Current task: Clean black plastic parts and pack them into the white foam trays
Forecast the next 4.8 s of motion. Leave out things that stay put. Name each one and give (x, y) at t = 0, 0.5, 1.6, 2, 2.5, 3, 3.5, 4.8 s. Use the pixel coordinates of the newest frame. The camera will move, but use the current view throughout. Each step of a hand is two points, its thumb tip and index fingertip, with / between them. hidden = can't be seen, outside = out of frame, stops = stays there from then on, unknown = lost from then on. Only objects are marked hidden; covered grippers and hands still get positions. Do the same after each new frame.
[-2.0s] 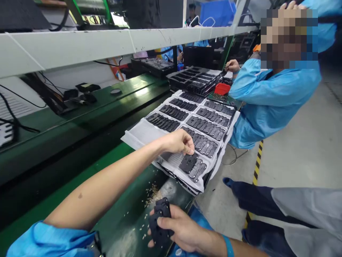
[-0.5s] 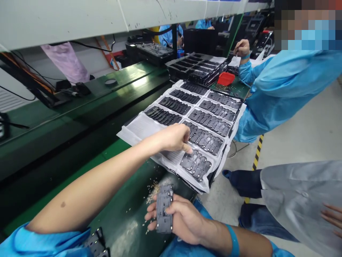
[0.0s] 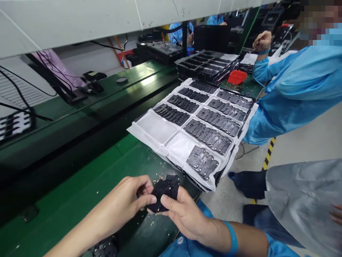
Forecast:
stack of black plastic plates: (170, 190) (175, 211) (222, 160) (206, 143) (201, 137) (220, 131) (193, 134) hidden
black plastic plate: (158, 198) (194, 152) hidden hidden hidden hidden hidden hidden
black plastic plate: hidden hidden hidden (197, 142) (190, 126) (187, 148) hidden hidden
left hand: (154, 196)/(145, 202) (202, 159)/(186, 151) (189, 147)/(184, 145) (202, 137)/(193, 136) (188, 123)/(183, 121) (185, 145)/(184, 143) (195, 127)/(192, 129) (126, 166)/(119, 161)
right hand: (163, 196)/(158, 189) (177, 204)/(168, 208) (226, 159)/(214, 152) (199, 141)/(196, 140) (198, 132)/(194, 129) (216, 130)/(216, 127) (190, 140)/(188, 130) (164, 220)/(157, 214)

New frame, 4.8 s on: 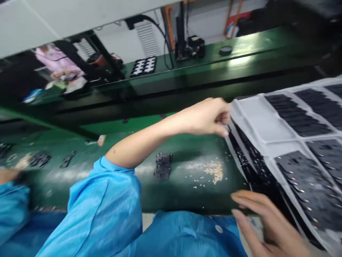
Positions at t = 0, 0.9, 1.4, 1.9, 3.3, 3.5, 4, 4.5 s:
black plastic plate: hidden (154, 174) (204, 169) (300, 159) (297, 157) stops
black plastic plate: hidden hidden (185, 188) outside outside (275, 130) (273, 134) (273, 134)
left hand: (224, 138)/(222, 130) (158, 176)/(151, 176) unknown
right hand: (237, 212)/(235, 201) (159, 180)/(161, 173) (179, 178)/(184, 176) (262, 255)/(244, 231) outside outside (332, 194)/(317, 187) outside

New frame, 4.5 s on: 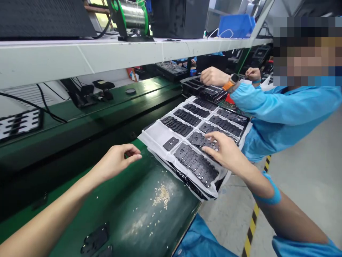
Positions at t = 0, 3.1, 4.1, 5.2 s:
small pile of black plastic plates: (97, 243) (93, 247) (158, 198) (162, 176)
left hand: (144, 156)/(140, 158) (95, 242)/(91, 242) (167, 137)/(165, 135) (142, 164)/(136, 170)
right hand: (203, 148)/(202, 141) (91, 256)/(102, 249) (160, 195)/(152, 206) (159, 178)/(157, 179)

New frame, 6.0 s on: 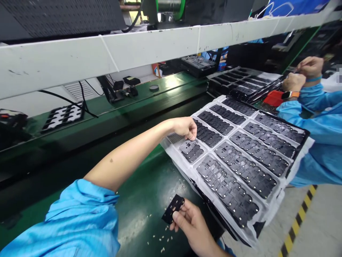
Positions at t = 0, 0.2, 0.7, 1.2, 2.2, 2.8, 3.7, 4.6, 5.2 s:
small pile of black plastic plates: (173, 209) (172, 211) (172, 211) (172, 179) hidden hidden hidden hidden hidden
black plastic plate: (13, 220) (13, 220) (13, 220) (13, 220) hidden hidden outside outside outside
black plastic plate: (128, 153) (128, 153) (128, 153) (128, 153) (128, 153) (128, 153) (134, 148) (186, 220) (210, 234)
left hand: (193, 141)/(193, 140) (193, 143)/(194, 140) (191, 140)/(189, 138) (174, 176)/(166, 179) (156, 130)/(152, 130) (35, 197)/(25, 200) outside/(71, 256) (179, 197)/(173, 178) (192, 204)/(173, 185)
right hand: (173, 212)/(171, 213) (172, 213)/(170, 215) (172, 213)/(172, 215) (172, 202)/(170, 197) (170, 218)/(171, 222) (121, 201)/(130, 193) (141, 147)/(141, 145) (198, 216)/(198, 204) (215, 227)/(218, 221)

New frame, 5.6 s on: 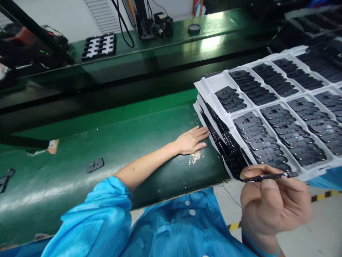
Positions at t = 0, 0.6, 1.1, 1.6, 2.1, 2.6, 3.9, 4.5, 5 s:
black plastic plate: (269, 176) (272, 176) (265, 176) (257, 176) (253, 173) (244, 166) (140, 152) (149, 155) (153, 159)
left hand: (205, 146)/(210, 136) (215, 171)/(223, 163) (215, 175)/(221, 165) (209, 168)/(216, 160) (194, 195)/(206, 177) (200, 182)/(211, 170) (138, 152)/(142, 157) (148, 156)/(148, 161) (153, 163)/(152, 168)
right hand: (265, 177)/(271, 178) (268, 178)/(275, 177) (263, 178)/(269, 173) (260, 179)/(262, 172) (255, 176)/(257, 170) (245, 170)/(245, 164) (171, 152)/(169, 150) (158, 155)/(157, 152) (158, 154)/(155, 158)

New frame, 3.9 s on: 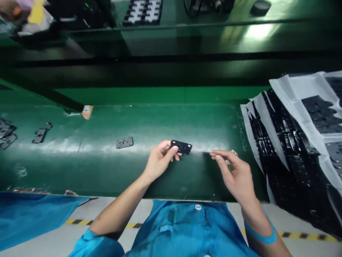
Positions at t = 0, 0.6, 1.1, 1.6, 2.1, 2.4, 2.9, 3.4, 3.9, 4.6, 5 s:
black plastic plate: (181, 147) (190, 153) (194, 158) (194, 158) (194, 158) (192, 162) (193, 161) (204, 166) (204, 167) (207, 170) (207, 170)
black plastic plate: hidden hidden hidden hidden hidden hidden hidden (315, 106) (318, 106) outside (252, 162)
left hand: (180, 147)/(179, 152) (188, 153)/(186, 159) (191, 162)/(188, 167) (190, 160)/(188, 165) (190, 161)/(189, 165) (189, 164)/(188, 168) (192, 163)/(187, 170) (199, 163)/(197, 157) (316, 100)/(300, 98) outside/(331, 74) (240, 155)/(235, 160)
right hand: (216, 157)/(213, 154) (202, 157)/(198, 152) (201, 155)/(195, 158) (200, 156)/(194, 156) (200, 157)/(195, 158) (201, 159)/(194, 161) (200, 164)/(195, 162) (209, 165)/(204, 168) (212, 168)/(207, 159) (243, 172)/(243, 152) (262, 164)/(243, 160)

